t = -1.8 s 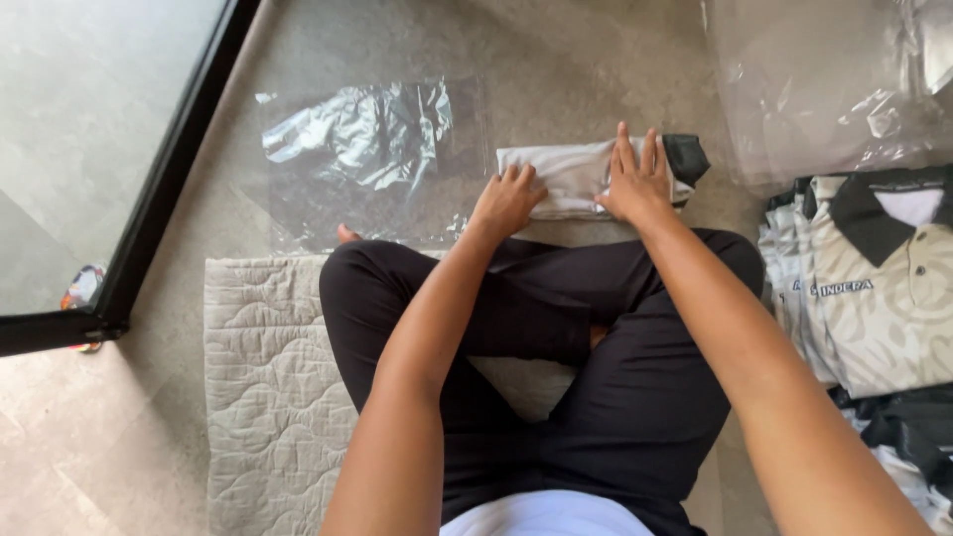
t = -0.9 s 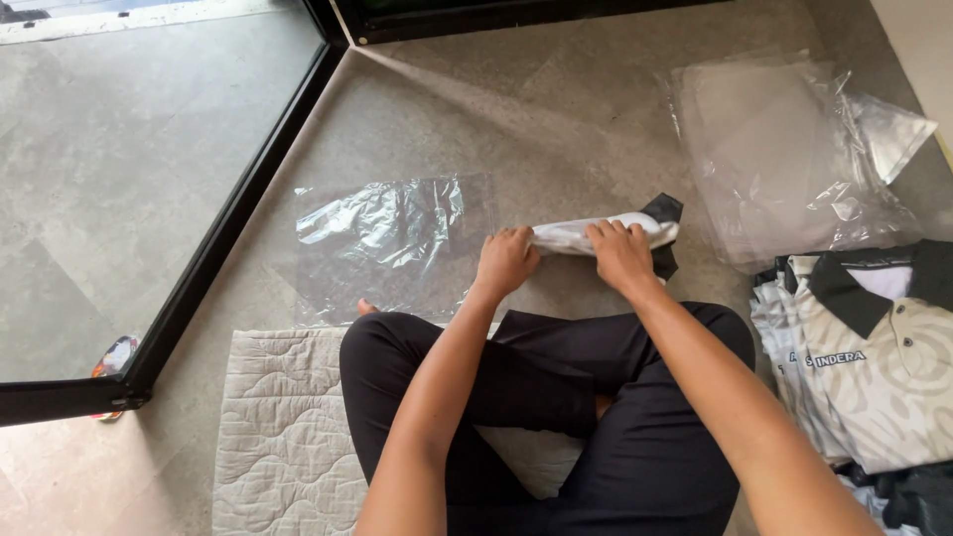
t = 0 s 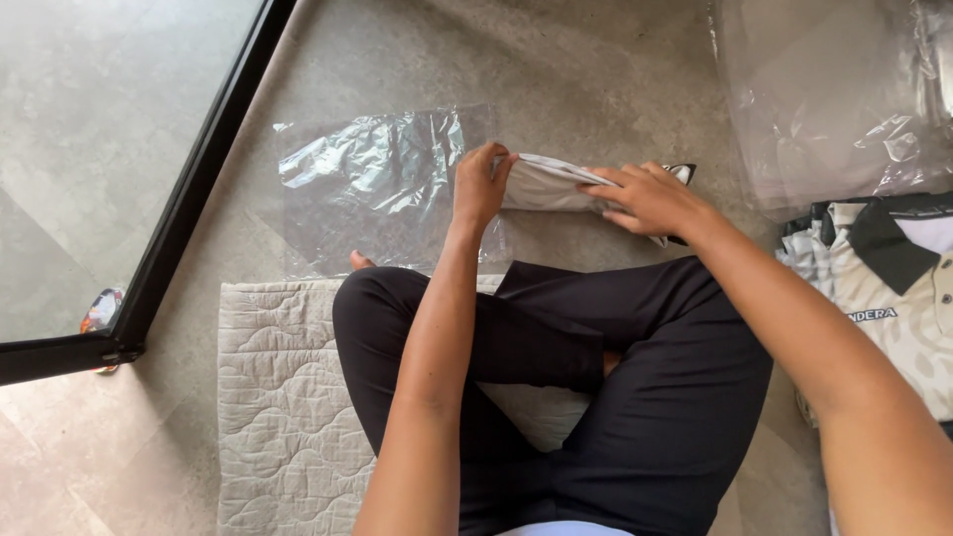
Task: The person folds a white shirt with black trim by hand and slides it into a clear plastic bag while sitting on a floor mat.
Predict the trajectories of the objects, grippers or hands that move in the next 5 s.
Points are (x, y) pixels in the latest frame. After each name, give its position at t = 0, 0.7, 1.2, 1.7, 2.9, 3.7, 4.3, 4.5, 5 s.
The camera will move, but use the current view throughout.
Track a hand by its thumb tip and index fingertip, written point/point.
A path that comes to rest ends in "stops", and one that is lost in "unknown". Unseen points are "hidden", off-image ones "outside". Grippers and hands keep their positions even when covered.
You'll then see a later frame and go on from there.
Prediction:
white polo shirt with black collar: (588, 186) (594, 173) (585, 175) (582, 165) (570, 181) (579, 165) (570, 166) (567, 163) (565, 171)
clear plastic bag: (390, 191) (390, 191) (391, 189) (398, 186) (423, 158) (493, 147) (494, 149) (498, 148) (501, 159)
left hand: (517, 157)/(508, 156) (497, 193)/(486, 183) (482, 181)/(477, 171) (465, 160)/(462, 158) (506, 151)/(509, 147) (591, 189)/(591, 189) (590, 187)/(604, 174) (610, 196)/(624, 185) (598, 188)/(609, 164)
right hand: (610, 216)/(591, 196) (628, 199)/(601, 187) (625, 200)/(596, 186) (627, 191)/(589, 175) (610, 205)/(579, 192) (605, 190)/(591, 187) (604, 196)/(606, 199) (594, 199)/(583, 180) (592, 207)/(603, 210)

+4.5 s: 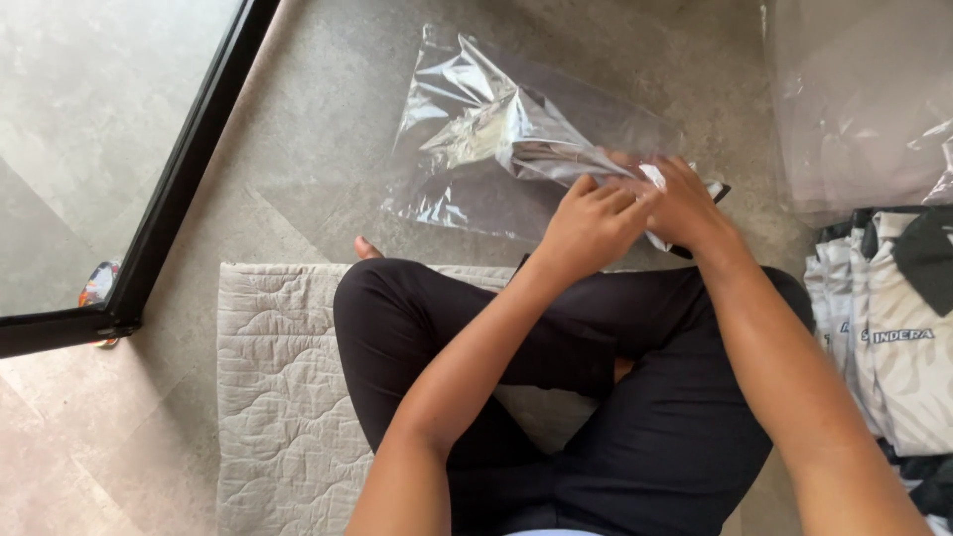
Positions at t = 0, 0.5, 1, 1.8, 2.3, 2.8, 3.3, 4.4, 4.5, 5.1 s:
white polo shirt with black collar: (596, 161) (591, 168) (596, 161) (581, 168) (589, 155) (600, 159) (576, 155) (574, 163) (569, 157) (544, 154)
clear plastic bag: (524, 146) (526, 158) (535, 155) (516, 172) (515, 148) (510, 149) (505, 158) (536, 162) (535, 153) (518, 138)
left hand: (644, 205)/(660, 194) (630, 194)/(645, 169) (628, 202)/(646, 173) (647, 203)/(654, 176) (617, 199)/(628, 164) (617, 193)/(620, 170) (610, 181)/(612, 182) (640, 214)/(645, 216) (636, 214)/(643, 216) (634, 206)/(650, 193)
right hand: (622, 201)/(611, 180) (618, 209)/(630, 212) (615, 199)/(599, 185) (609, 200)/(610, 187) (619, 195)/(602, 180) (627, 194)/(610, 180) (622, 202)/(617, 207) (602, 193)/(598, 186) (591, 180)/(586, 172) (577, 180)/(564, 167)

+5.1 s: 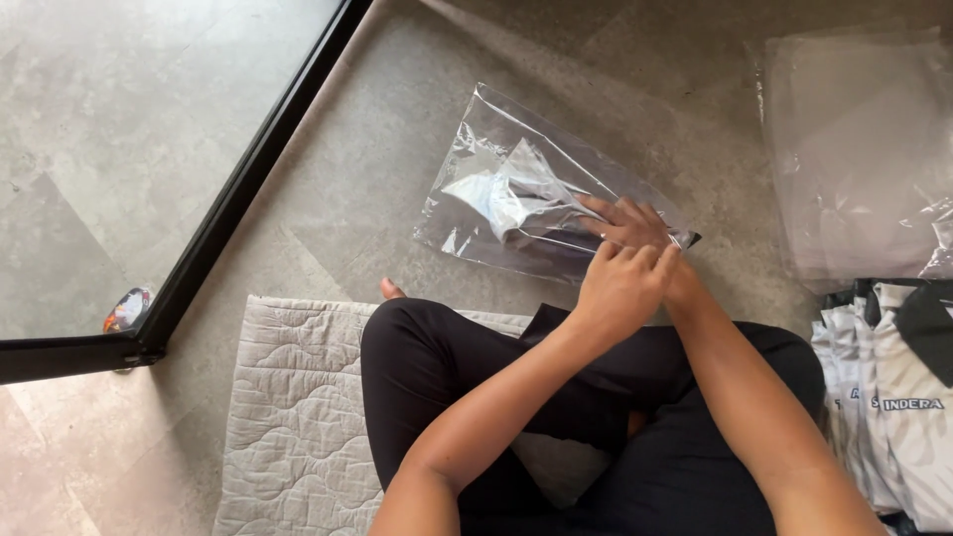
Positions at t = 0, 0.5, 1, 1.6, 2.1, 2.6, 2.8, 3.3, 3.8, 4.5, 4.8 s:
clear plastic bag: (548, 197) (552, 205) (549, 209) (546, 210) (544, 211) (541, 209) (542, 206) (545, 209) (540, 209) (542, 215) (542, 218)
left hand: (656, 264)/(672, 254) (679, 290)/(687, 285) (680, 290)/(689, 275) (675, 284)/(681, 273) (670, 281)/(673, 274) (683, 287)/(672, 265) (671, 281)/(661, 267) (667, 281)/(660, 275) (667, 282)/(656, 281) (648, 270)/(642, 268) (632, 257)/(627, 258)
right hand: (599, 237)/(587, 224) (608, 250)/(578, 232) (592, 250)/(567, 225) (582, 267)/(573, 243) (586, 244)/(579, 224) (597, 221)/(595, 188) (605, 213)/(600, 183) (593, 244)/(590, 231) (573, 287)/(551, 263) (580, 263)/(564, 233) (591, 262)/(574, 224)

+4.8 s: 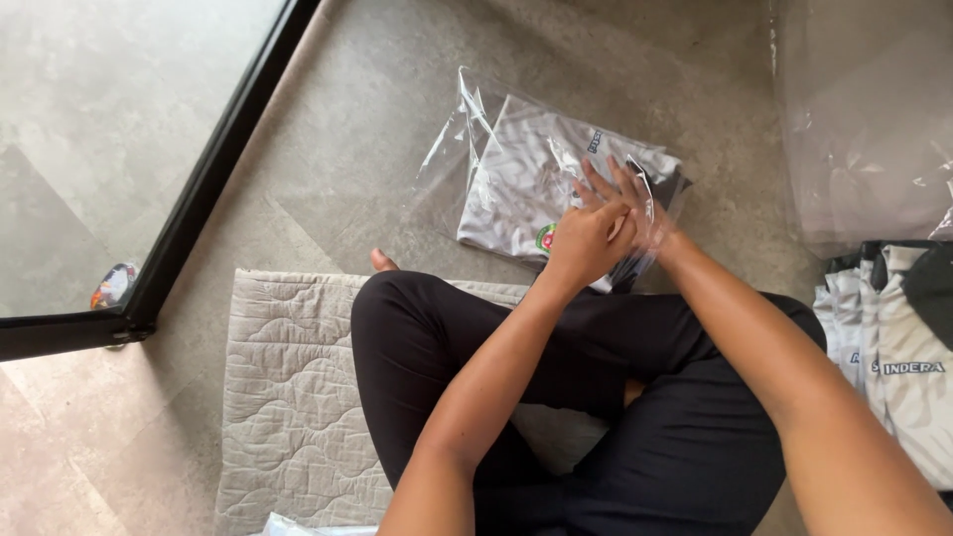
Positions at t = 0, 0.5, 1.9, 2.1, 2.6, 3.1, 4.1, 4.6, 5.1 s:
white polo shirt with black collar: (563, 188) (566, 191) (571, 173) (585, 151) (594, 153) (592, 161) (585, 162) (583, 128) (588, 103)
clear plastic bag: (539, 179) (541, 183) (552, 156) (585, 127) (593, 138) (589, 147) (586, 157) (584, 133) (586, 115)
left hand: (632, 217)/(628, 219) (618, 216)/(617, 217) (557, 177)/(522, 189) (548, 141)/(520, 128) (533, 225)/(538, 199) (551, 212)/(557, 204) (536, 208)/(540, 203) (546, 202)/(555, 193) (550, 193)/(565, 182)
right hand: (590, 224)/(572, 185) (590, 232)/(585, 187) (645, 188)/(663, 178) (630, 203)/(642, 206) (651, 209)/(672, 204) (573, 263)/(591, 219) (520, 220)/(545, 177) (533, 191)/(547, 150) (547, 164)/(549, 129)

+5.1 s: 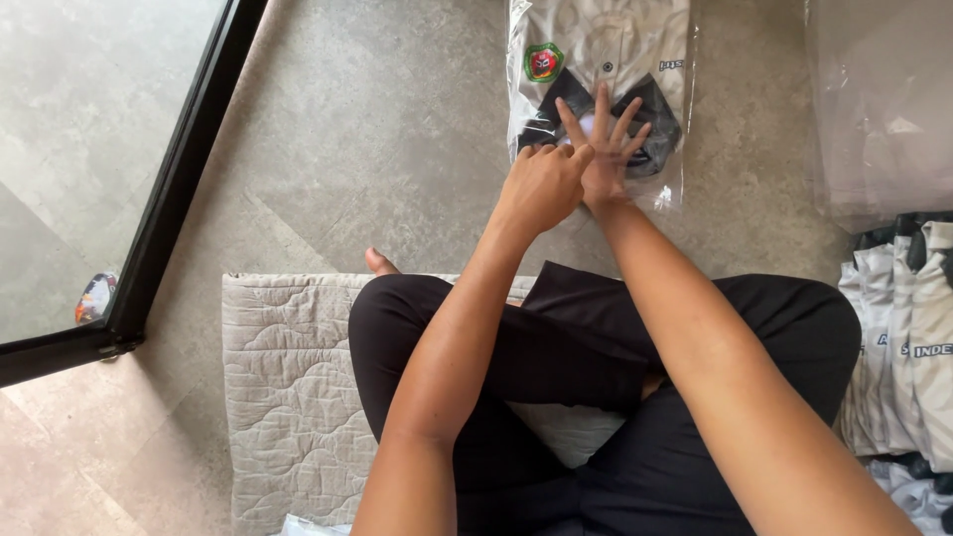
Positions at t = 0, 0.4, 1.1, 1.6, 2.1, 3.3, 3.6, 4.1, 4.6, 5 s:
white polo shirt with black collar: (602, 71) (601, 68) (600, 68) (608, 73) (607, 66) (607, 79) (607, 89) (606, 111) (602, 118) (602, 118)
clear plastic bag: (600, 86) (599, 85) (599, 86) (606, 90) (604, 81) (604, 99) (605, 110) (604, 135) stops
left hand: (561, 177)/(577, 164) (568, 175)/(577, 169) (571, 174)/(578, 173) (554, 147)/(535, 157) (504, 172)/(498, 175) (505, 178)/(503, 180) (508, 198)/(489, 194) (569, 198)/(561, 158) (584, 203)/(552, 148) (581, 203)/(553, 151)
right hand: (553, 139)/(556, 100) (536, 143)/(557, 94) (532, 144)/(558, 89) (577, 234)/(574, 173) (693, 185)/(696, 189) (689, 177)/(688, 183) (696, 194)/(701, 206) (644, 178)/(672, 125) (607, 200)/(614, 151) (611, 199)/(615, 155)

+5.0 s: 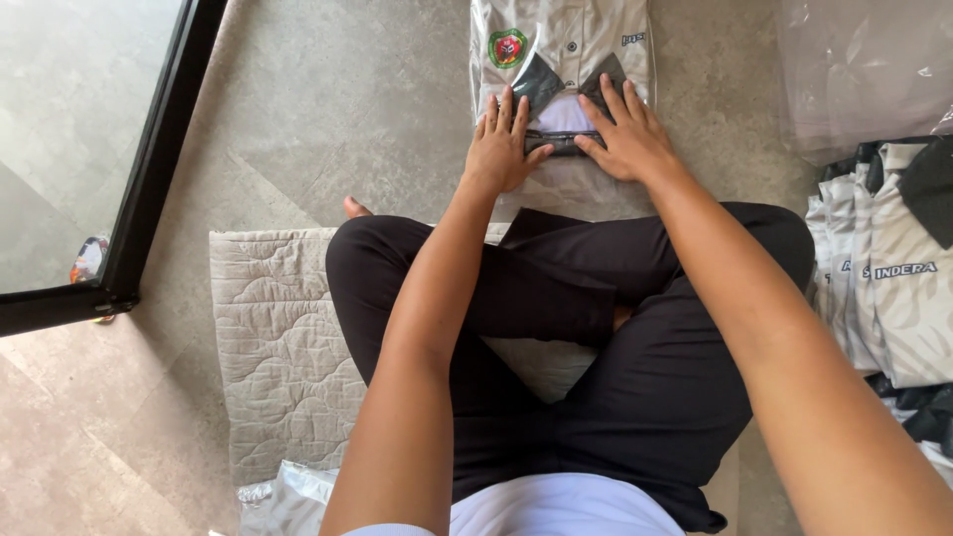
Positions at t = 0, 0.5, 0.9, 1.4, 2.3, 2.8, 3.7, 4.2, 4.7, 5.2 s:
white polo shirt with black collar: (566, 60) (570, 57) (568, 59) (562, 56) (595, 48) (595, 38) (493, 65) (558, 54) stops
clear plastic bag: (566, 83) (570, 81) (569, 82) (563, 78) (594, 71) (591, 63) (495, 86) (560, 74) stops
left hand: (551, 145)/(522, 96) (525, 135)/(515, 120) (542, 131)/(521, 119) (657, 60)/(636, 58) (676, 32)/(656, 42) (559, 4)/(567, 12) (428, 96)/(419, 90) (491, 69)/(479, 53) (531, 128)/(489, 90) (556, 115)/(517, 73)
right hand: (577, 137)/(581, 94) (649, 103)/(665, 94) (642, 120)/(657, 115) (634, 126)/(648, 128) (720, 33)/(707, 46) (733, 20)/(720, 26) (570, 121)/(576, 121) (647, 77)/(660, 73) (566, 127)/(581, 77) (571, 108)/(590, 66)

